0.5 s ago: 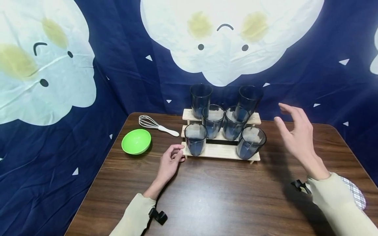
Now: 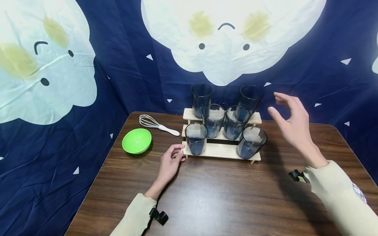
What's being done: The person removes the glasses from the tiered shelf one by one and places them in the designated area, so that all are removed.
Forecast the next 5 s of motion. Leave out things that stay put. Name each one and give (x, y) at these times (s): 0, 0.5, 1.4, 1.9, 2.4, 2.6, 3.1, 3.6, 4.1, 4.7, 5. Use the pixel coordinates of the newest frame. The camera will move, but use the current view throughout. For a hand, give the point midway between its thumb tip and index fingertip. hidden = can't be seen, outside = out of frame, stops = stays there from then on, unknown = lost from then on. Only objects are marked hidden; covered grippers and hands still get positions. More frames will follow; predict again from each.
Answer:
dark blue translucent glass: (249, 100) (249, 100) (249, 100) (249, 100) (249, 100) (249, 101) (249, 100) (251, 101) (258, 100) (270, 99) (276, 100)
right hand: (268, 101) (262, 96) (252, 90) (250, 89) (246, 92) (246, 93) (246, 92) (248, 92) (255, 90) (269, 88) (275, 88)

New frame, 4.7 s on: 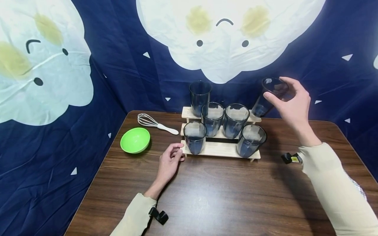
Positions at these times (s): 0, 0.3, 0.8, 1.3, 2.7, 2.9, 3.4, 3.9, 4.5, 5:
dark blue translucent glass: (269, 97) (276, 98) (281, 101) (282, 109) (278, 125) stops
right hand: (268, 86) (275, 86) (280, 91) (281, 99) (277, 118) (276, 119) (276, 119) (276, 119) (277, 118) (281, 114)

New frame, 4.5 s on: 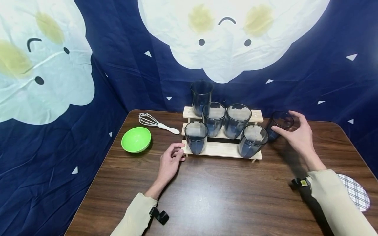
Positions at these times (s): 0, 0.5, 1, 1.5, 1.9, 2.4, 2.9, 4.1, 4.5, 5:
right hand: (279, 119) (284, 115) (285, 111) (283, 107) (277, 105) (270, 103) (261, 104) (237, 112) (233, 113) (232, 114)

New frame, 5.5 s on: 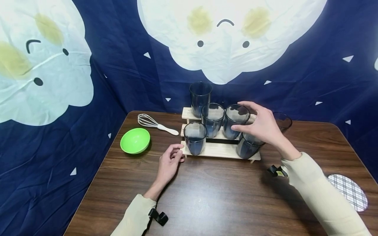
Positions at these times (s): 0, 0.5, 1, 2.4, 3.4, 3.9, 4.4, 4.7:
dark blue translucent glass: (236, 121) (237, 120) (239, 115) (245, 103) (256, 103) (269, 104) (283, 107) (292, 107)
right hand: (231, 115) (232, 113) (234, 108) (241, 92) (254, 91) (269, 93) (284, 97) (295, 97)

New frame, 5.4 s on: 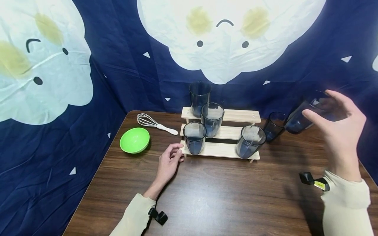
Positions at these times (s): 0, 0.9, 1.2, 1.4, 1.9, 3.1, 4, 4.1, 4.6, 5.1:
dark blue translucent glass: (308, 111) (318, 115) (316, 116) (315, 118) (312, 120) (303, 127) (298, 130) stops
right hand: (312, 102) (322, 106) (319, 107) (318, 109) (314, 113) (304, 121) (298, 124) (298, 124) (299, 123) (305, 117)

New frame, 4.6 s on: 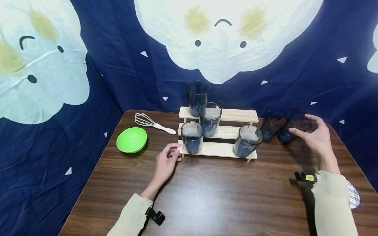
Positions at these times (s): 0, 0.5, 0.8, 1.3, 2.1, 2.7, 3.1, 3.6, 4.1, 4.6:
right hand: (296, 122) (301, 116) (307, 111) (311, 107) (309, 107) (288, 115) (278, 119) (261, 128) (251, 134) (245, 138)

